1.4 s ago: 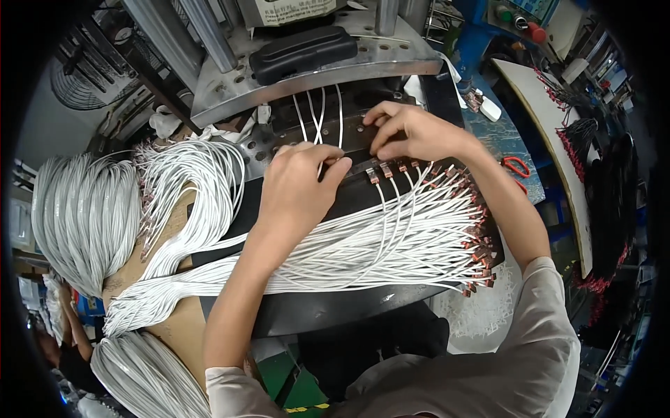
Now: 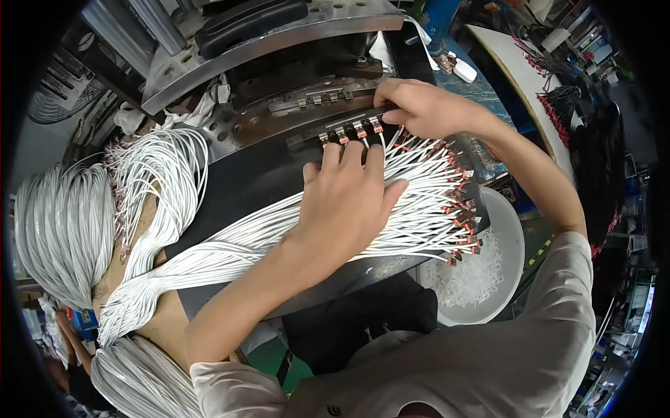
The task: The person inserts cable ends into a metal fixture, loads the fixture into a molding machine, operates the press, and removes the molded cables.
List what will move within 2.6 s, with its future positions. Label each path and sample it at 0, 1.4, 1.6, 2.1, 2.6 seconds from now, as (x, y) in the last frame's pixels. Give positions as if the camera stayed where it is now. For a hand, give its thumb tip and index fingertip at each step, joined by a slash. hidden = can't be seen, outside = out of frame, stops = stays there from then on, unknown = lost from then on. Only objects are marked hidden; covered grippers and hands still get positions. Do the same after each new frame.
bunch of four white cables: (361, 148) (264, 161) stops
left hand: (395, 183)/(373, 159) (288, 337)/(297, 329) (277, 317)/(277, 307) (293, 308)/(296, 305) (171, 245)/(142, 224)
right hand: (380, 113)/(378, 102) (427, 296)/(412, 288) (441, 262)/(422, 249) (441, 248)/(413, 235) (353, 317)/(316, 297)

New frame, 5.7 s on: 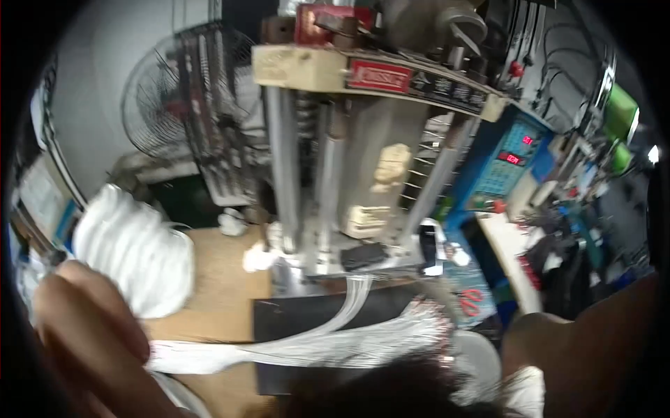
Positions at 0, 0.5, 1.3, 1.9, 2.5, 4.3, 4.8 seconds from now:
left hand: (84, 316)/(32, 263) (105, 341)/(64, 277) outside/(127, 383) outside outside unknown

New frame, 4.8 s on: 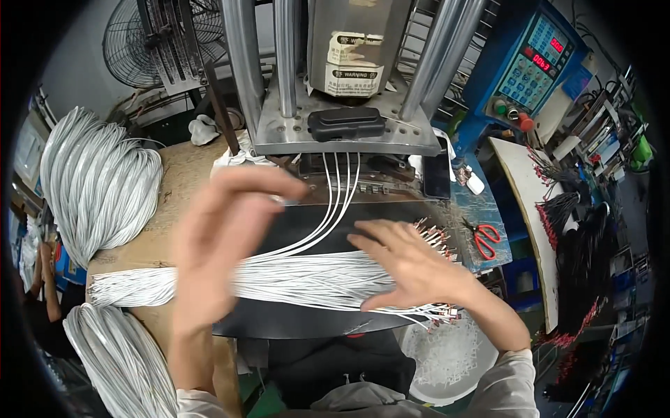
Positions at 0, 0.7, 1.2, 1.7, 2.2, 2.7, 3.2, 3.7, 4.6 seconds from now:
metal fixture bar: (368, 189) (368, 189) (368, 189) (368, 189) (346, 201) (352, 195) (356, 206) (348, 213) (352, 229)
bunch of four white cables: hidden (326, 256) (319, 224) (386, 266) (332, 313) (339, 318) (338, 320) (342, 323) (351, 320)
left hand: (266, 254)/(271, 204) (310, 261)/(307, 251) (289, 234)/(287, 230) (413, 231)/(416, 235) (356, 245)/(357, 237) (364, 245)/(362, 239) (357, 242)/(353, 244) (360, 244)/(362, 257) (361, 246)/(360, 256)
right hand: (371, 295)/(361, 236) (362, 269)/(362, 246) (361, 251)/(361, 244) (406, 185)/(383, 199) (364, 216)/(370, 197) (364, 210)/(355, 217) (372, 211)/(363, 226) (368, 220)/(358, 224) (367, 245)/(359, 225)

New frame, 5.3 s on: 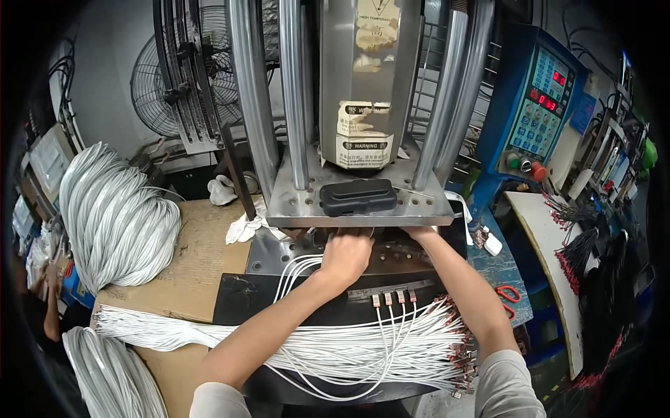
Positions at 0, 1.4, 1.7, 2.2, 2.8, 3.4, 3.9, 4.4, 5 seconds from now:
bunch of four white cables: (291, 272) (243, 275) stops
bunch of four white cables: (389, 355) (365, 258) (348, 296) stops
left hand: (363, 246)/(361, 241) (397, 265)/(385, 266) (373, 246)/(359, 254) (370, 325)/(358, 298) (267, 409)/(265, 402) outside outside outside outside
right hand: (388, 211)/(391, 193) (406, 206)/(401, 197) (427, 189)/(411, 181) (416, 348)/(399, 328) (440, 399)/(420, 386) outside outside outside outside

